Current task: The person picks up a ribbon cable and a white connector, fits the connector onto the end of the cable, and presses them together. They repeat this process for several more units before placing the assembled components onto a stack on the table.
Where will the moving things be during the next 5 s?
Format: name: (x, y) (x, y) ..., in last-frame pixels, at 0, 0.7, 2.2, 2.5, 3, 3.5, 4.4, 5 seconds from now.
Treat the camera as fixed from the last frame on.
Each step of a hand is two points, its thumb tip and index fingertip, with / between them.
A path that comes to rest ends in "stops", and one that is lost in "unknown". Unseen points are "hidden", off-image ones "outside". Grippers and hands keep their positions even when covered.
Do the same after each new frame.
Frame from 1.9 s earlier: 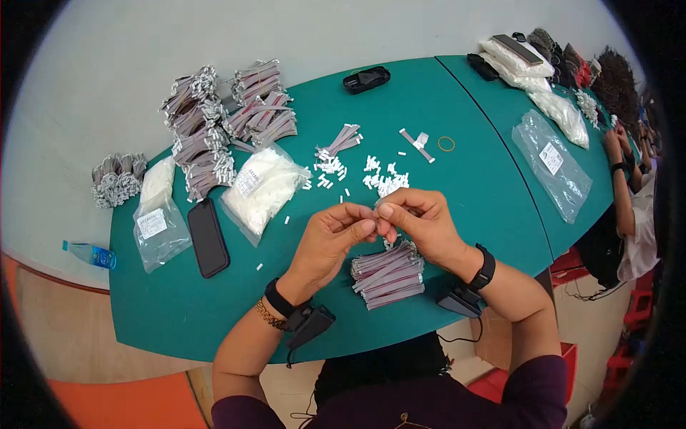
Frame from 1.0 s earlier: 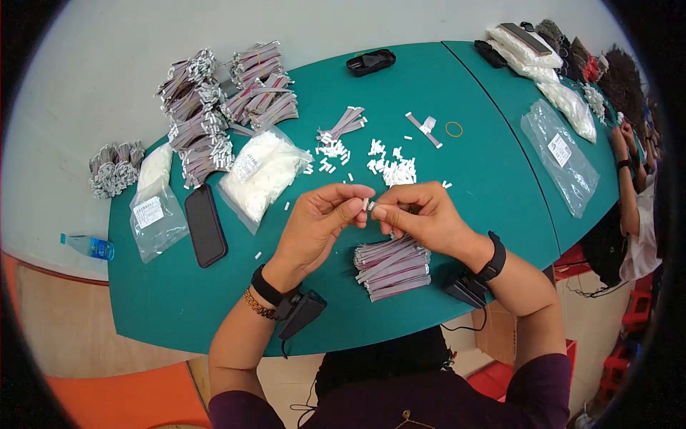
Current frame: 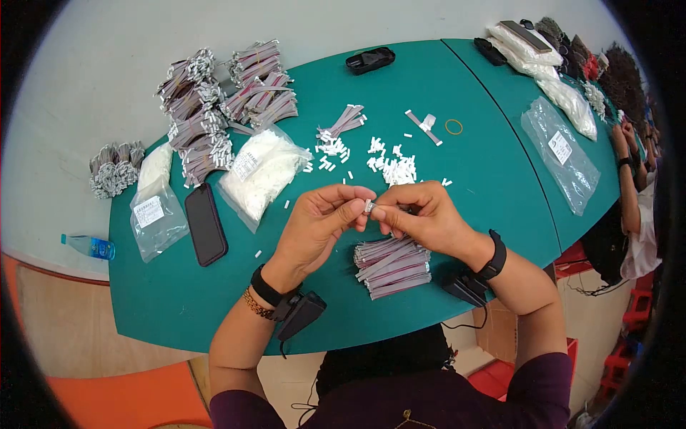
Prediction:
left hand: (360, 204)/(372, 195) (361, 206)/(373, 199) (364, 210)/(374, 202) (367, 210)/(376, 199) (369, 211)/(378, 198) (364, 197)/(374, 190) (371, 208)/(364, 215) (367, 200)/(363, 217)

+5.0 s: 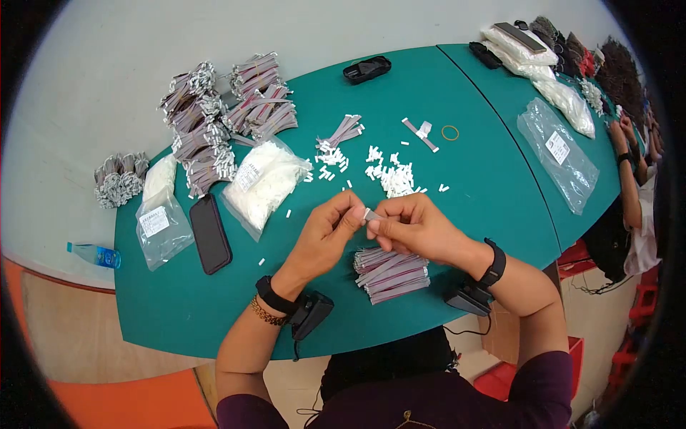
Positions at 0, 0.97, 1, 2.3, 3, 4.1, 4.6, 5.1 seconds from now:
left hand: (363, 208)/(360, 224) (364, 209)/(360, 224) (364, 210)/(360, 225) (362, 217)/(370, 204) (366, 222)/(370, 209) (364, 221)/(369, 205) (365, 213)/(357, 218) (361, 209)/(356, 216)
right hand: (372, 225)/(376, 240) (371, 224)/(380, 238) (371, 224)/(379, 238) (372, 224)/(376, 236) (373, 223)/(383, 234) (374, 217)/(379, 228) (373, 224)/(385, 237) (376, 215)/(387, 225)

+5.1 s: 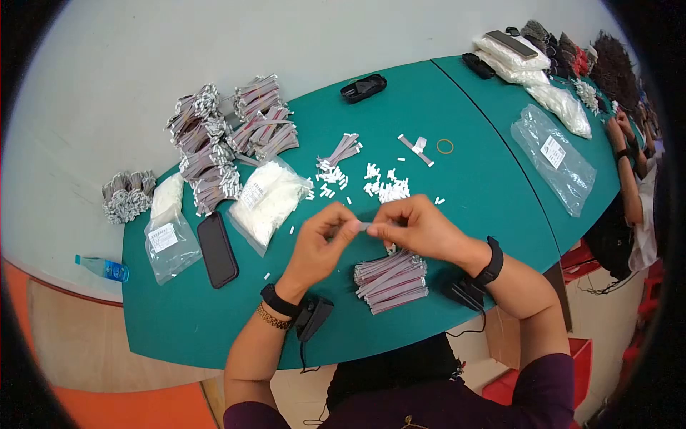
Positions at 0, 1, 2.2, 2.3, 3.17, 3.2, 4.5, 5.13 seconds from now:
grey ribbon cable with red stripe: (369, 226) (381, 218) (364, 216) (366, 216) (371, 220) (371, 220) (384, 209) (404, 191)
small white connector: (357, 225) (393, 251) hidden hidden hidden hidden hidden hidden
stack of grey ribbon cables: (391, 281) (391, 281) (391, 281) (391, 281) (391, 281) (391, 281) (391, 281) (410, 275)
left hand: (357, 224)/(354, 231) (368, 218)/(365, 210) (360, 219)/(365, 215) (361, 220)/(366, 214) (361, 219)/(365, 216) (361, 220)/(366, 216) (397, 268)/(376, 210) (400, 298)/(404, 260)
right hand: (372, 229)/(383, 239) (378, 214)/(376, 224) (372, 227)/(366, 236) (370, 228)/(367, 236) (372, 226)/(370, 237) (372, 226)/(370, 237) (389, 201)/(384, 213) (408, 191)/(401, 202)

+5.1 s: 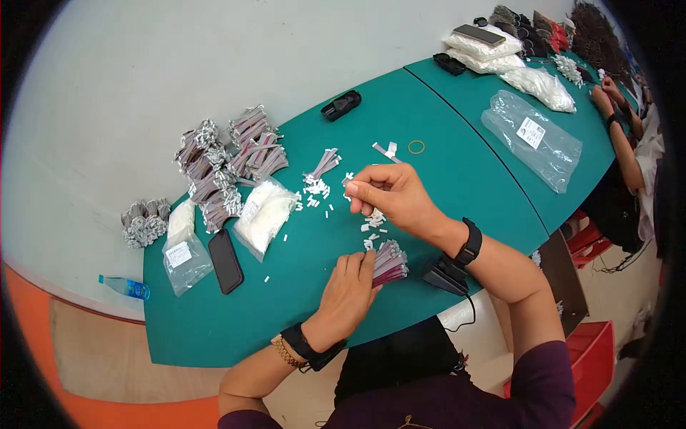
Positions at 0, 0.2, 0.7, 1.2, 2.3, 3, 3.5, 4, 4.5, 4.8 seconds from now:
grey ribbon cable with red stripe: (349, 189) (349, 185) (349, 181) (343, 192) (335, 219) (333, 226) (330, 238) (329, 245) stops
small white connector: hidden hidden hidden hidden (326, 226) (333, 237) (320, 238) (325, 242) stops
stack of grey ribbon cables: (381, 265) (387, 263) (397, 247) (407, 229) stops
left hand: (377, 288)/(373, 252) (383, 284)/(382, 248) (418, 237)/(417, 212) (353, 244)/(352, 221) (321, 228)/(328, 222) (331, 240)/(335, 227) (317, 240)/(320, 232) (319, 245)/(327, 237) stops
right hand: (351, 188)/(349, 198) (351, 188)/(350, 199) (352, 186)/(351, 195) (348, 194)/(349, 207) (337, 223)/(340, 232) (336, 228)/(338, 237) (334, 242)/(339, 250) (333, 248)/(339, 256) stops

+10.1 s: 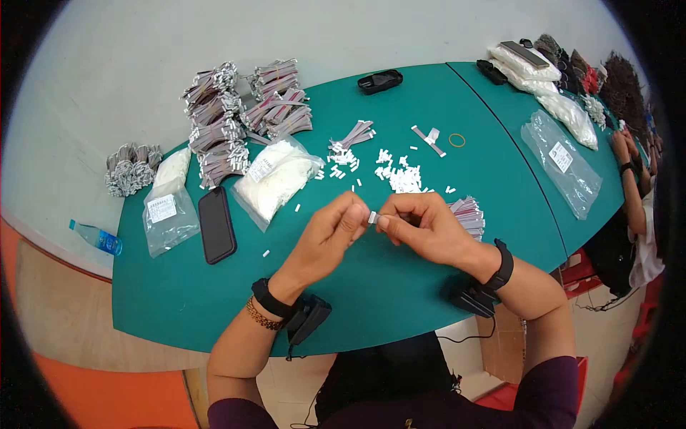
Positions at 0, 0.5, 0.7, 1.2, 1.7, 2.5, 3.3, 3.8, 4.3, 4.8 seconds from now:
left hand: (360, 207)/(364, 226) (368, 220)/(361, 239) (372, 222)/(366, 241) (357, 206)/(355, 231) (364, 209)/(360, 235) (356, 201)/(355, 228) (365, 210)/(370, 211) (368, 212)/(372, 215) (361, 209)/(366, 208) (362, 208)/(367, 207)
right hand: (382, 222)/(386, 235) (377, 230)/(389, 247) (377, 233)/(386, 248) (375, 224)/(383, 243) (374, 227)/(378, 234) (374, 223)/(377, 206) (380, 210)/(382, 215) (379, 212)/(381, 221) (377, 208)/(376, 215) (376, 212)/(377, 218)

